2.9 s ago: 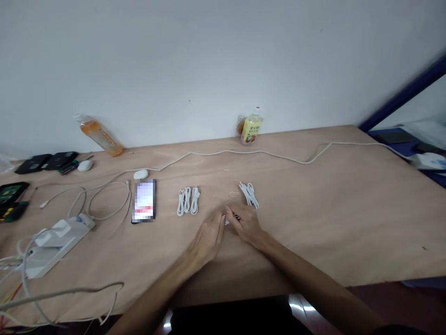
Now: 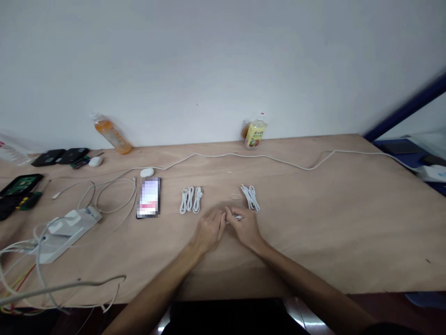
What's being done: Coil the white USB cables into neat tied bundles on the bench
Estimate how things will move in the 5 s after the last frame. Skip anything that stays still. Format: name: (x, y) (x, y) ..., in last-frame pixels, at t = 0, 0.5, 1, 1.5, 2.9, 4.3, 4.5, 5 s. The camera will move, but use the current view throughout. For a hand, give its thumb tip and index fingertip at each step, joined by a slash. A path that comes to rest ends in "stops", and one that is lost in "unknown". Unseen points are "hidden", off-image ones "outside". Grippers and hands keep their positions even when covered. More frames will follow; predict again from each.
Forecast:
coiled white USB cable: (236, 218) (231, 219) (230, 218) (230, 217) (215, 199) (221, 202) (220, 202) (224, 204)
small white twist tie: (236, 197) hidden hidden hidden (224, 206) (225, 210) (224, 209) hidden
left hand: (224, 217)/(227, 223) (229, 219)/(231, 215) (231, 220)/(231, 223) (230, 218)/(229, 224) (213, 201)/(213, 215) (217, 203)/(218, 217) (217, 202)/(217, 216) (222, 206)/(219, 219)
right hand: (224, 208)/(236, 224) (230, 203)/(236, 220) (232, 205)/(237, 221) (231, 202)/(234, 218) (227, 209)/(226, 212) stops

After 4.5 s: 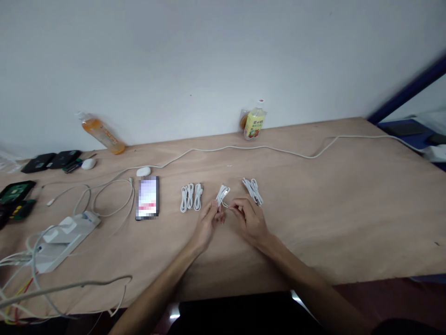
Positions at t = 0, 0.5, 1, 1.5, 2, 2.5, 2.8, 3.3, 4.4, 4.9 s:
coiled white USB cable: (221, 198) (225, 201) (225, 204) (226, 202) (224, 204) stops
left hand: (218, 199)/(219, 213) (224, 203)/(221, 216) (222, 203)/(221, 218) (224, 204)/(222, 218) (223, 202)/(220, 219) (221, 201)/(214, 221) (221, 201)/(214, 222) (223, 202)/(215, 223) (224, 202)/(223, 225) (227, 206)/(228, 207)

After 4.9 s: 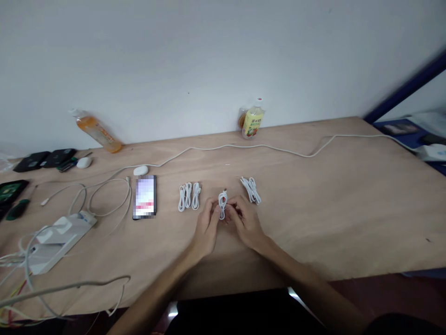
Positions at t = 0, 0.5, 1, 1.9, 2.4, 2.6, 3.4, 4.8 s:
left hand: (225, 205)/(226, 206) (226, 204)/(225, 211) (229, 208)/(224, 192) (241, 238)/(225, 192) (234, 216)/(226, 197) (233, 211)/(231, 202) (219, 203)/(224, 195) (224, 208)/(225, 201)

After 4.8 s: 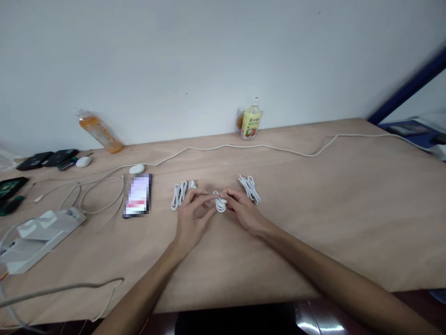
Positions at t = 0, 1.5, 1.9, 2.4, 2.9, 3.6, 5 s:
coiled white USB cable: (220, 202) (210, 206) (215, 197) (216, 200) (217, 203) (215, 200) (215, 198)
left hand: (218, 205)/(219, 197) (214, 201)/(215, 195) (222, 203)/(219, 202) (218, 199)/(219, 206) (220, 199)/(220, 213) (220, 197)/(219, 209) (217, 197)/(220, 198)
right hand: (216, 193)/(222, 204) (214, 206)/(215, 213) (218, 194)/(224, 205) (216, 196)/(221, 207) (215, 198)/(221, 205) (219, 196)/(218, 201) (217, 196)/(215, 195)

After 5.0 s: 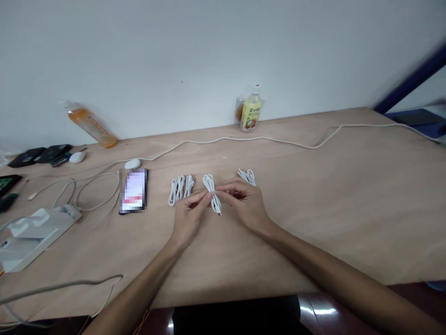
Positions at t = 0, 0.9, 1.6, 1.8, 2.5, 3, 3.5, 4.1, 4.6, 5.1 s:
coiled white USB cable: (213, 194) (211, 192) (210, 201) (212, 193) (215, 195) (215, 195) (215, 196) (214, 195) (213, 195) (219, 201)
left hand: (215, 193)/(218, 193) (213, 190)/(217, 188) (217, 194)/(217, 188) (222, 197)/(214, 190) (215, 195)/(206, 180) (213, 193)/(210, 179) (215, 192)/(212, 177) (215, 191)/(212, 175) (216, 192)/(215, 178) (217, 194)/(220, 184)
right hand: (215, 191)/(213, 190) (217, 187)/(213, 190) (215, 189)/(218, 193) (219, 182)/(224, 190) (215, 190)/(217, 202) (215, 192)/(213, 206) (215, 195)/(211, 210) (213, 193)/(215, 210) (213, 199)/(213, 212) (214, 190)/(212, 207)

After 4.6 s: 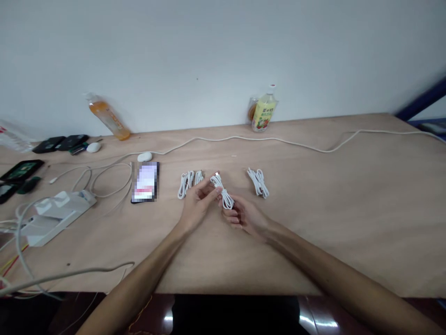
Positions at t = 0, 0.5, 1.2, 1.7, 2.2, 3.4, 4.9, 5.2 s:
left hand: (226, 187)/(225, 174) (227, 190)/(230, 180) (231, 186)/(226, 199) (225, 185)/(228, 195) (223, 184)/(225, 196) (220, 180)/(226, 175) (224, 186)/(227, 188) (223, 185)/(228, 192)

